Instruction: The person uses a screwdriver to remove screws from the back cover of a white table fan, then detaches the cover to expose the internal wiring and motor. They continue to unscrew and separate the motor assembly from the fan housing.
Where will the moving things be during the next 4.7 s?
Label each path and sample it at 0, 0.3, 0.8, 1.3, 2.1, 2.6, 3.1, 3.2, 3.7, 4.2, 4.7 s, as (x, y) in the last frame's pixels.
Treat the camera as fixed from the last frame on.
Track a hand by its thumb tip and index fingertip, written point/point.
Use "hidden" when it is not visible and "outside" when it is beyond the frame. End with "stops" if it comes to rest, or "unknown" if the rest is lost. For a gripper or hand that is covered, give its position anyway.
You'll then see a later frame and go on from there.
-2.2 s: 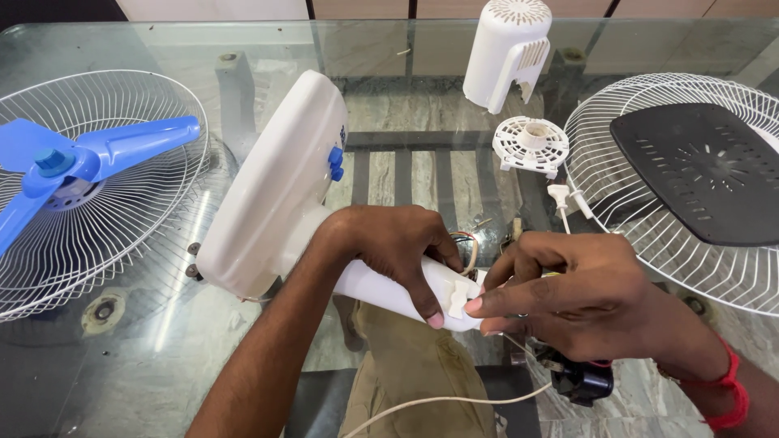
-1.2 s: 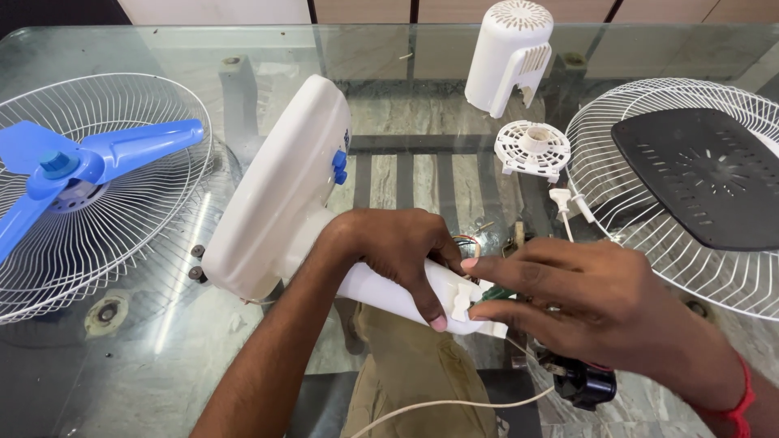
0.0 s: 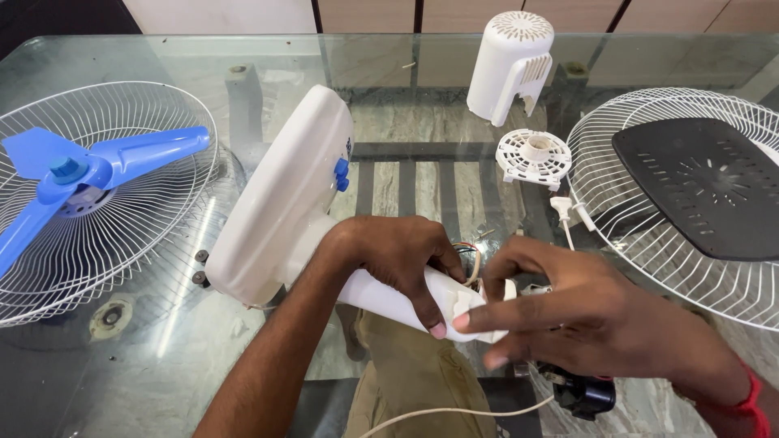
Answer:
green-handled screwdriver: (494, 312) (501, 314) (517, 329) (507, 315) (516, 316) (498, 300) (501, 301) (500, 302) (500, 305) (485, 312) (483, 314)
right hand: (503, 365)/(466, 325) (494, 343)/(478, 300) (531, 339)/(496, 327) (504, 353)/(491, 309) (544, 316)/(490, 296) (499, 336)/(504, 282) (499, 330)/(512, 286) (497, 330)/(512, 291) (509, 321)/(532, 290) (485, 346)/(493, 284) (490, 335)/(496, 295)

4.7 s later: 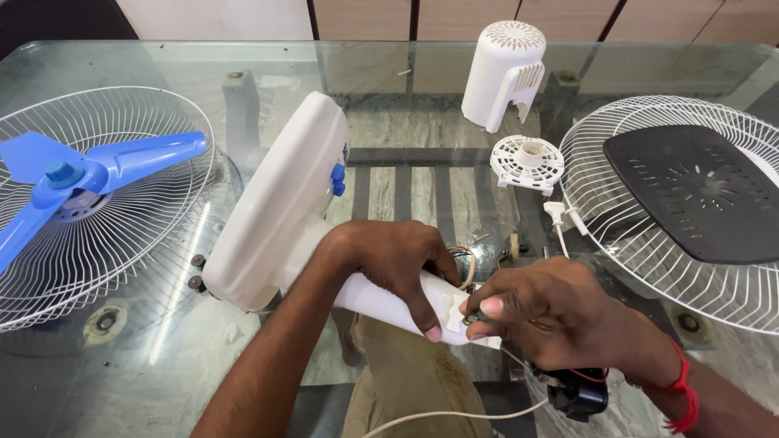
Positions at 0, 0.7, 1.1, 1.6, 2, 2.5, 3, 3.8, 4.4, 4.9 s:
green-handled screwdriver: (477, 316) (472, 316) (476, 317) (481, 326) (503, 318) (504, 326) (522, 348) (526, 347) (519, 354) (514, 358)
left hand: (429, 340)/(452, 297) (427, 340)/(445, 303) (429, 338)/(447, 299) (427, 337)/(453, 298) (447, 325)/(501, 244) (485, 355)/(523, 324) (509, 364)/(543, 361) (509, 359)/(548, 345) (500, 380)/(534, 348) (498, 375)/(512, 359)
right hand: (484, 337)/(489, 297) (465, 339)/(488, 300) (462, 341)/(495, 312) (499, 349)/(486, 333) (497, 334)/(499, 291) (504, 343)/(494, 313) (495, 342)/(474, 290) (494, 350)/(479, 326) (497, 343)/(500, 319) (491, 344)/(487, 315)

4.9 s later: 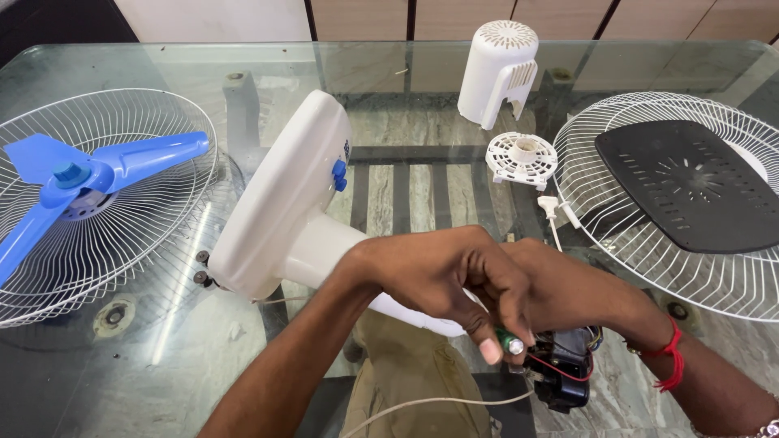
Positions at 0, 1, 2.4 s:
green-handled screwdriver: (509, 342) (504, 324) (491, 307)
left hand: (494, 359)/(507, 343) (483, 331)/(497, 312) (480, 334)/(468, 306)
right hand: (488, 333)/(485, 305) (492, 330)/(490, 309) (501, 350)/(487, 302)

